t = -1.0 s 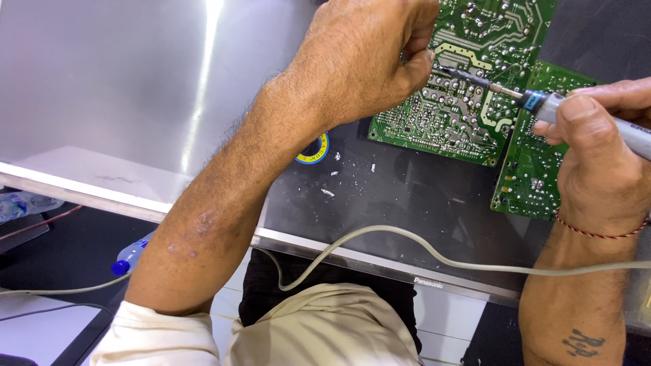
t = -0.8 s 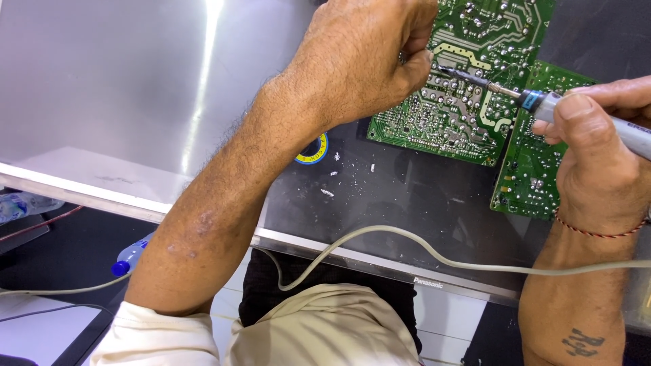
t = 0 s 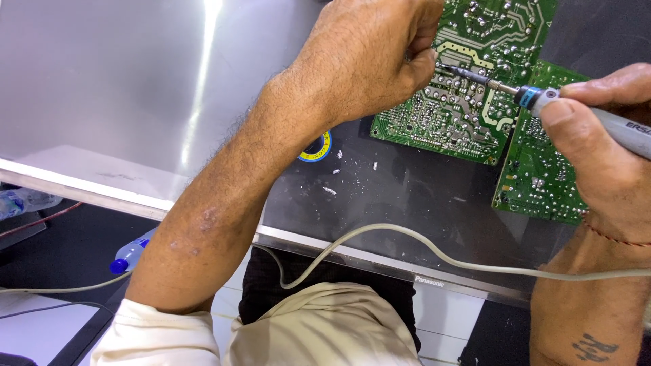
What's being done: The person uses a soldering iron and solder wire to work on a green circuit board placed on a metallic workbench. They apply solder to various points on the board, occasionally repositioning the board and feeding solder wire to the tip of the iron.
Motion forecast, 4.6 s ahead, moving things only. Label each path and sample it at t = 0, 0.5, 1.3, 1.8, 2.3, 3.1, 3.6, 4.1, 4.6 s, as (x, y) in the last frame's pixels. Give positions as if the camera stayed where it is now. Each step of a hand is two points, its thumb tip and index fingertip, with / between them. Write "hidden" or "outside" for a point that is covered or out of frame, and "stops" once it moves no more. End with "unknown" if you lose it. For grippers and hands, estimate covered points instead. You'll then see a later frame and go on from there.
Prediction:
grey soldering iron: (544, 103) (551, 92) (555, 95) (556, 95) (556, 96) stops
right hand: (550, 98)/(575, 94) (573, 74)/(580, 71) (582, 81)/(587, 79) (584, 83)/(588, 81) (582, 83)/(590, 80) (582, 84)/(586, 81) (577, 86)/(584, 80) (577, 91)/(585, 82) (575, 85)/(581, 81)

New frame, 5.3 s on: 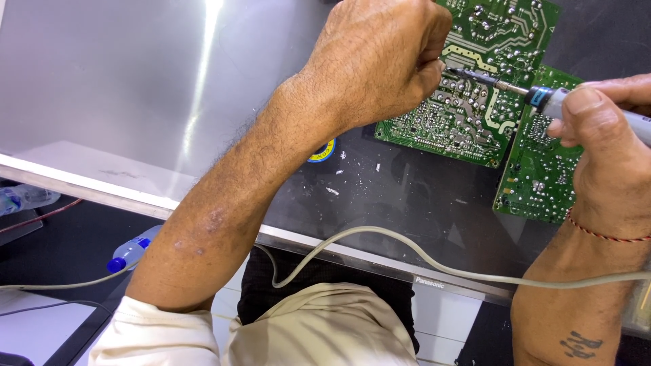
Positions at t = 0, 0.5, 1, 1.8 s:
left hand: (421, 65)/(413, 67) (419, 63)/(413, 67) (419, 63)/(415, 66) (416, 57)/(412, 53)

